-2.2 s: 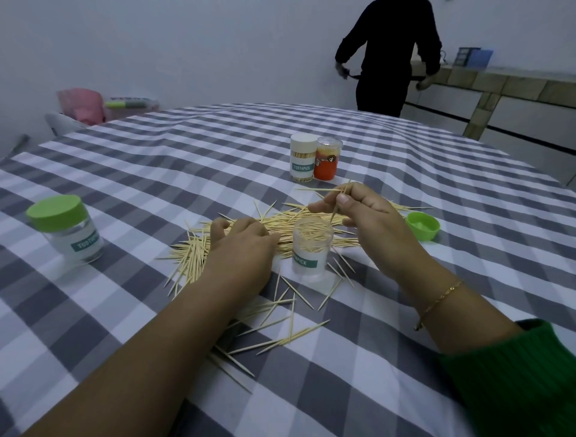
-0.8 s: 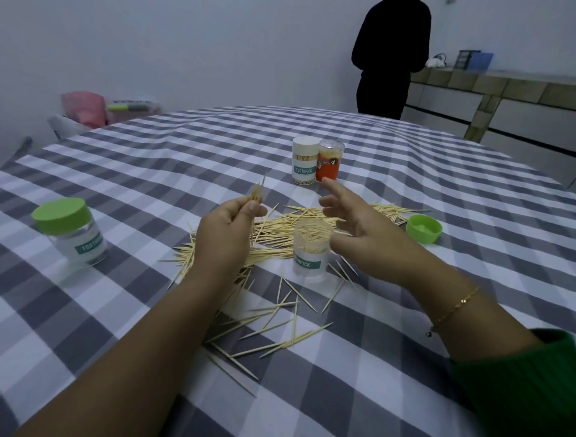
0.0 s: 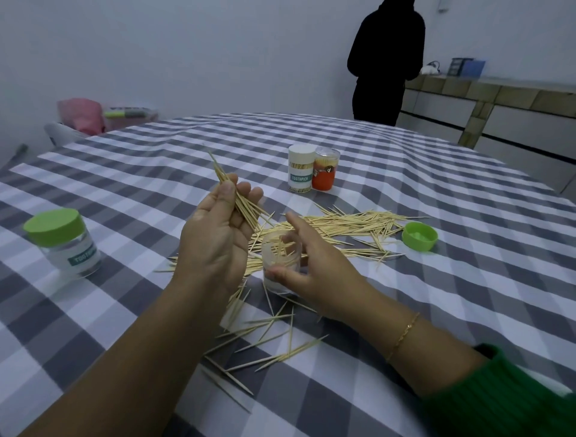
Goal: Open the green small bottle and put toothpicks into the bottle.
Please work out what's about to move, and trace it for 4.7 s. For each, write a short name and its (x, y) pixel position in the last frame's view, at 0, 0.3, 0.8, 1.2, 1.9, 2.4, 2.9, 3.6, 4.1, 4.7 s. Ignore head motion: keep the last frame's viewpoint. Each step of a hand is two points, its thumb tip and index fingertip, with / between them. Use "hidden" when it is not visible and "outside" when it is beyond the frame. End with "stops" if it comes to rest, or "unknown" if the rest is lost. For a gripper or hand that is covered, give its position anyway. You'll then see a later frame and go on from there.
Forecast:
small clear toothpick bottle: (282, 262) (281, 263) (285, 265) (288, 263) (283, 263) (283, 263) (297, 254) (299, 255) (300, 254) (287, 249)
bunch of toothpicks: (238, 197) (263, 215) (272, 219) (280, 228) hidden hidden hidden hidden hidden hidden
bunch of toothpicks: hidden hidden hidden hidden hidden hidden (339, 209) (319, 220) hidden hidden
left hand: (232, 184)/(240, 178) (260, 201)/(269, 195) (270, 206)/(282, 203) (279, 219)/(295, 214) (278, 201)/(296, 226) (279, 245)/(282, 213) (309, 267)/(294, 214) (316, 268)/(296, 218) (310, 267)/(293, 217) (302, 258)/(280, 214)
right hand: (263, 269)/(283, 202) (262, 270)/(289, 200) (267, 269)/(295, 195) (273, 269)/(297, 194) (303, 250)/(304, 227) (334, 235)/(328, 243) (333, 210)/(322, 207) (310, 223)/(294, 220) (320, 217)/(311, 202) (316, 244)/(311, 232)

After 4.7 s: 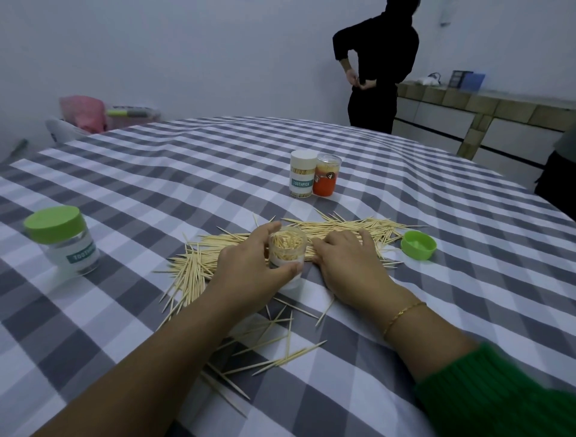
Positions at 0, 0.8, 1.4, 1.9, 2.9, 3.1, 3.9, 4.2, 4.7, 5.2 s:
small clear toothpick bottle: (287, 254) (287, 254) (305, 259) (298, 258) stops
bunch of toothpicks: hidden (335, 224) (353, 207) (310, 228) hidden hidden hidden hidden hidden hidden
left hand: (302, 263)/(281, 219) (300, 262)/(279, 219) (319, 275)/(299, 224) (316, 269)/(295, 223) (311, 269)/(297, 203) (308, 270)/(301, 207) (306, 270)/(302, 207) (306, 268)/(303, 207) (308, 267)/(304, 207) (307, 270)/(307, 211)
right hand: (316, 250)/(311, 237) (340, 226)/(332, 236) (348, 203)/(336, 201) (302, 233)/(288, 235) (377, 254)/(367, 249) (369, 250)/(346, 243) (341, 245)/(360, 261) (335, 254)/(341, 246) (338, 254)/(353, 253) (359, 250)/(353, 245)

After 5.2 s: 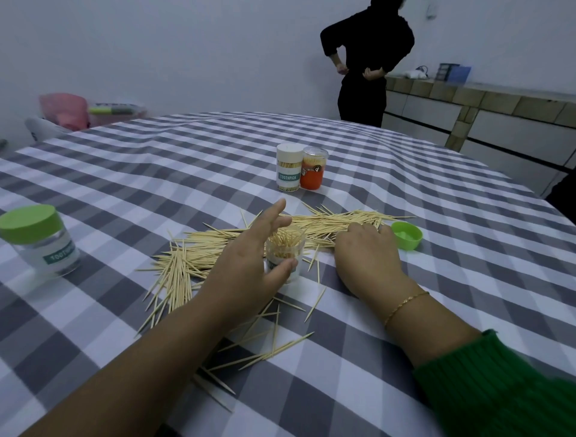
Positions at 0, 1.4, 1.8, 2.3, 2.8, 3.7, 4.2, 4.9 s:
bunch of toothpicks: hidden (317, 208) (294, 236) hidden hidden hidden hidden hidden
left hand: (294, 262)/(291, 203) (302, 264)/(283, 196) (300, 262)/(281, 194) (303, 260)/(281, 196) (271, 226)/(273, 230) (242, 261)/(250, 234) (238, 254)/(252, 241) (236, 250)/(251, 231)
right hand: (346, 242)/(340, 237) (311, 207)/(295, 206) (293, 225)/(276, 220) (293, 224)/(282, 206) (295, 221)/(282, 231) (283, 234)/(272, 237) (282, 232)/(274, 233) (274, 254)/(289, 197)

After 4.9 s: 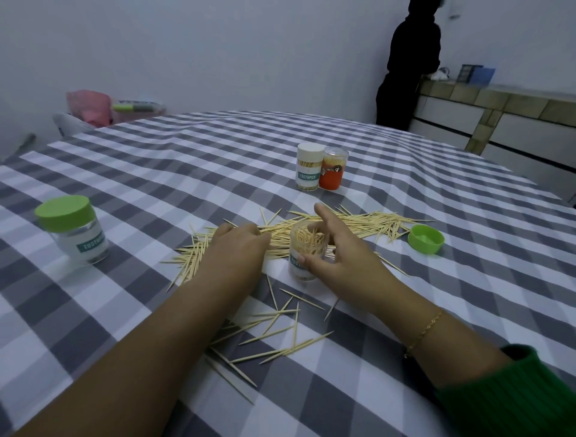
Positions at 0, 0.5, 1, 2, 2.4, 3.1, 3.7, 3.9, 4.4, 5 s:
small clear toothpick bottle: (307, 250) (295, 260) stops
bunch of toothpicks: hidden (233, 205) (248, 198) (298, 240) hidden hidden hidden hidden hidden hidden
bunch of toothpicks: hidden hidden hidden hidden hidden hidden (328, 215) (333, 194) (303, 219) (291, 236)
left hand: (256, 247)/(271, 228) (233, 196)/(241, 185) (242, 183)/(248, 171) (301, 219)/(312, 214) (296, 218)/(299, 195) (275, 207)/(286, 200) (272, 196)/(282, 195) (271, 200)/(283, 197) (258, 211)/(274, 196) (287, 210)/(301, 192)
right hand: (295, 251)/(312, 196) (283, 259)/(298, 203) (280, 261)/(294, 205) (292, 248)/(316, 190) (344, 241)/(340, 212) (320, 238)/(317, 237) (324, 215)/(314, 218) (330, 191)/(319, 187) (297, 223)/(283, 221) (286, 227)/(293, 195)

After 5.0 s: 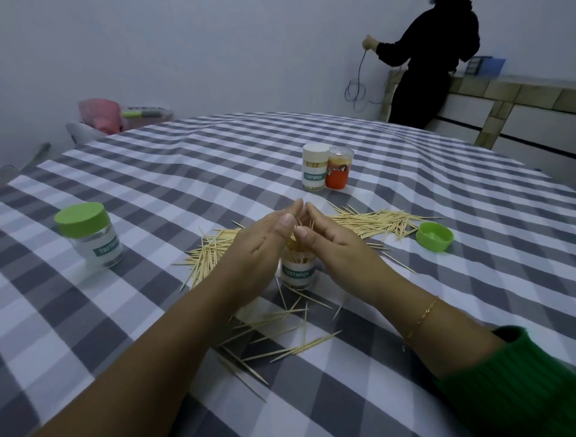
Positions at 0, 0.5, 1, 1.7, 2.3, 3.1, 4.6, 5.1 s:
bunch of toothpicks: hidden hidden hidden hidden (247, 214) (261, 202) (299, 239) hidden
left hand: (293, 211)/(306, 193) (257, 250)/(260, 216) (256, 246)/(268, 232) (250, 250)/(264, 236) (244, 213)/(251, 207) (260, 192)/(268, 182) (303, 230)/(310, 223) (326, 246)/(327, 208)
right hand: (293, 227)/(298, 196) (281, 250)/(279, 205) (281, 253)/(275, 224) (283, 254)/(270, 223) (278, 254)/(295, 191) (277, 254)/(298, 194) (309, 220)/(296, 217) (338, 243)/(329, 210)

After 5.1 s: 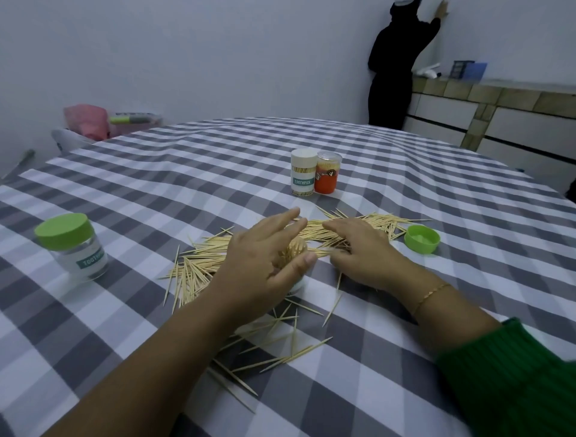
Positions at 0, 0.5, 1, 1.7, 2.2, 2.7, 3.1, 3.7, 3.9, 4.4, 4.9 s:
bunch of toothpicks: hidden hidden hidden (333, 199) (315, 204) (301, 229) (294, 244) hidden hidden hidden hidden
left hand: (314, 253)/(315, 214) (317, 266)/(297, 199) (316, 265)/(281, 195) (316, 268)/(286, 197) (318, 267)/(282, 197) (315, 268)/(281, 188) (315, 268)/(301, 200) (312, 265)/(316, 217) (313, 267)/(316, 223) (317, 272)/(304, 203) (316, 272)/(295, 200)
right hand: (327, 248)/(318, 215) (301, 247)/(298, 237) (320, 231)/(316, 243) (333, 190)/(319, 186) (311, 199)/(300, 197) (295, 226)/(283, 226) (303, 221)/(289, 209) (342, 255)/(334, 211) (347, 249)/(337, 210) (350, 236)/(338, 230) (340, 223)/(332, 227)

